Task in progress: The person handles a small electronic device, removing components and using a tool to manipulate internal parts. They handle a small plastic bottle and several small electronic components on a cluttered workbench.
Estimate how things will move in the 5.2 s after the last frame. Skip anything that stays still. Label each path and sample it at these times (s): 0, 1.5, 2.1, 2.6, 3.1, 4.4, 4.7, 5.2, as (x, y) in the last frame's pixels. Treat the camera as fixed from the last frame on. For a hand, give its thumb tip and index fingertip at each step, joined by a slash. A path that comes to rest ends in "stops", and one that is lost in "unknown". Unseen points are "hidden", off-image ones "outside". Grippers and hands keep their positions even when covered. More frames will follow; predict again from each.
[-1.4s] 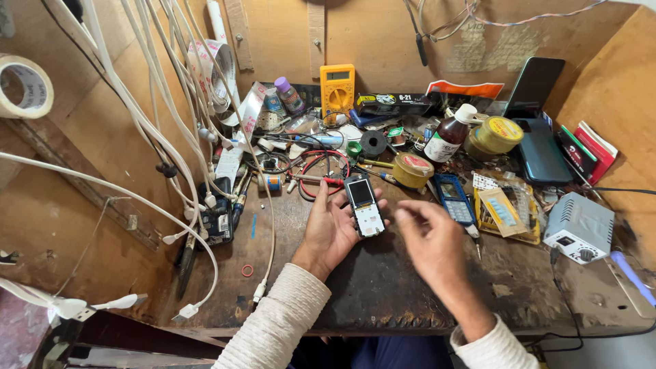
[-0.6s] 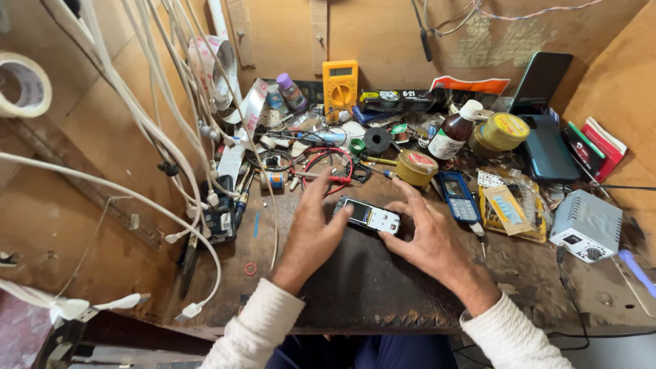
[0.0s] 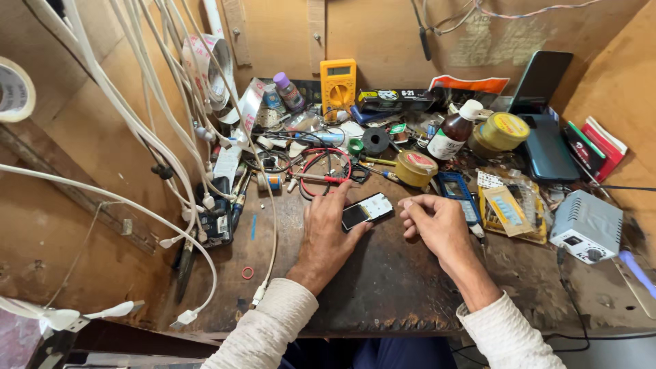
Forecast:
opened black phone with white keypad board: (366, 211) (367, 210) (367, 207) (367, 208) (369, 207) (371, 206) (371, 207) (383, 202)
tan paper packet with blue label: (506, 210) (506, 210) (506, 210) (506, 210) (512, 201) (526, 180) stops
left hand: (366, 227)/(350, 182) (369, 226)/(350, 183) (365, 223)/(352, 186) (364, 220)/(354, 188) (365, 220)/(354, 190) (364, 221)/(358, 190) (365, 221)/(358, 191) (392, 199)/(389, 165)
right hand: (407, 203)/(400, 206) (406, 191)/(401, 197) (477, 195)/(474, 188) (483, 198)/(479, 197) (497, 216)/(519, 196) (509, 203)/(517, 201) (502, 205)/(507, 200) (503, 207)/(507, 205)

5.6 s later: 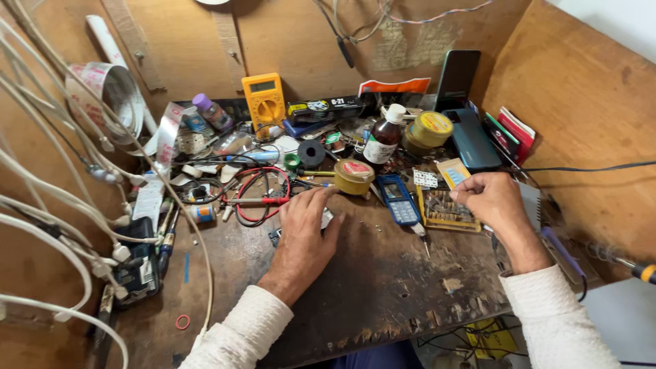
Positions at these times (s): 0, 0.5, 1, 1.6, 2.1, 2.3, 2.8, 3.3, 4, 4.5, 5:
opened black phone with white keypad board: (324, 219) (316, 221) (308, 222) (301, 224) stops
small thin metal tool: hidden (449, 208) (444, 188) (339, 220) (337, 221) (337, 221) (337, 222) (338, 222) (340, 219) (340, 206) (332, 216)
left hand: (339, 217)/(331, 187) (322, 217)/(315, 190) (308, 240)/(296, 202) (298, 240)/(287, 202) (298, 240)/(286, 202) (297, 239)/(285, 202) (298, 239)/(285, 202) (298, 239)/(285, 204) (299, 239)/(287, 206) stops
right hand: (454, 195)/(459, 191) (450, 208)/(456, 208) (449, 193)/(448, 181) (346, 218)/(346, 218) (344, 218)/(344, 218) (344, 219)/(344, 220) (343, 217)/(343, 220) (343, 218)/(344, 224) (343, 211)/(345, 215) (346, 203)/(349, 199) (334, 213)/(335, 216)

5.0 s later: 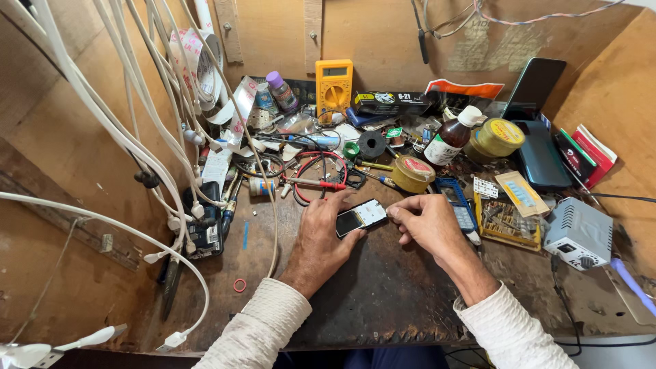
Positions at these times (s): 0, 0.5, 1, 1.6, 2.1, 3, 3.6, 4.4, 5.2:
left hand: (361, 233)/(351, 191) (360, 233)/(350, 190) (360, 235)/(349, 192) (360, 235)/(349, 195) (362, 235)/(348, 198) (360, 236)/(348, 200) stops
right hand: (392, 210)/(390, 213) (391, 208)/(391, 216) (387, 210)/(392, 220) (383, 210)/(388, 220) (381, 209)/(385, 223) (381, 212)/(396, 197) (379, 212)/(399, 202) (379, 213)/(397, 209) (379, 214)/(394, 209)

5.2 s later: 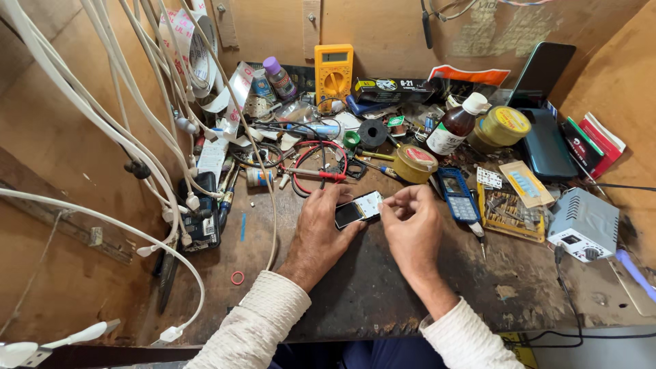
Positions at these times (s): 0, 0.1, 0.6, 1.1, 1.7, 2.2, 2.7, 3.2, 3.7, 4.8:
right hand: (383, 203)/(398, 199) (383, 203)/(399, 195) (389, 203)/(393, 191) (389, 196)/(387, 193) (386, 200)/(384, 192) (385, 201)/(385, 194) (384, 202)/(386, 194) (389, 201)/(387, 194) (385, 202)/(386, 194) (395, 210)/(394, 204)

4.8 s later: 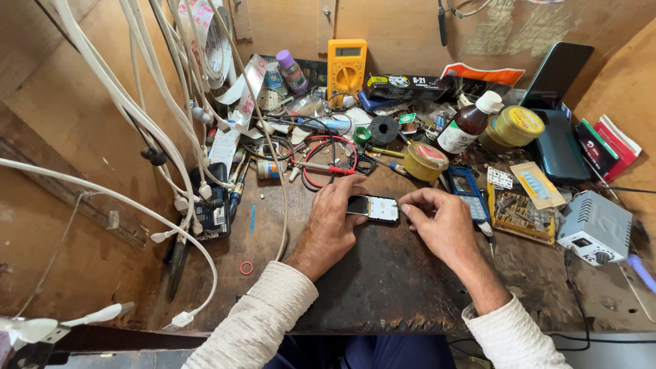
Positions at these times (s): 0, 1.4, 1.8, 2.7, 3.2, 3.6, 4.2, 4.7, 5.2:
right hand: (405, 208)/(403, 202) (406, 192)/(400, 197) (405, 194)/(399, 197) (405, 193)/(398, 192) (406, 192)/(398, 191) (405, 191)/(397, 190) (400, 193)/(400, 183) (398, 210)/(401, 189) (399, 202)/(404, 185)

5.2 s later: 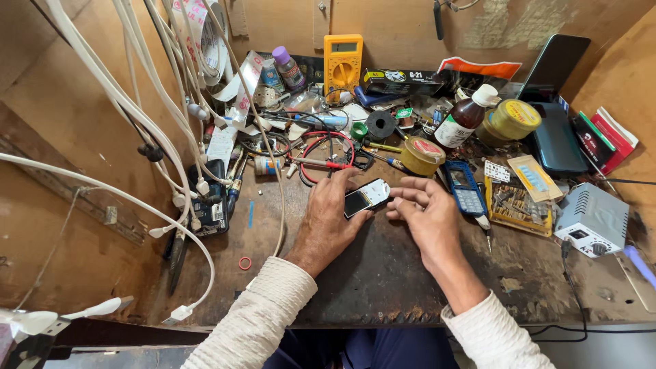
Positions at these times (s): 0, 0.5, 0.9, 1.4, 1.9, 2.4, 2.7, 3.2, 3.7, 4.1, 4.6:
opened black phone with white keypad board: (366, 198) (367, 198) (368, 198) (367, 198) (368, 198) (369, 198) (381, 190) stops
left hand: (366, 214)/(356, 171) (367, 215)/(356, 172) (366, 215)/(356, 173) (367, 215)/(356, 171) (367, 216)/(357, 172) (371, 211)/(359, 175) (376, 184)/(377, 174) (385, 198)/(394, 150) (386, 196)/(404, 151) (387, 194)/(405, 151) (381, 191)/(402, 154)

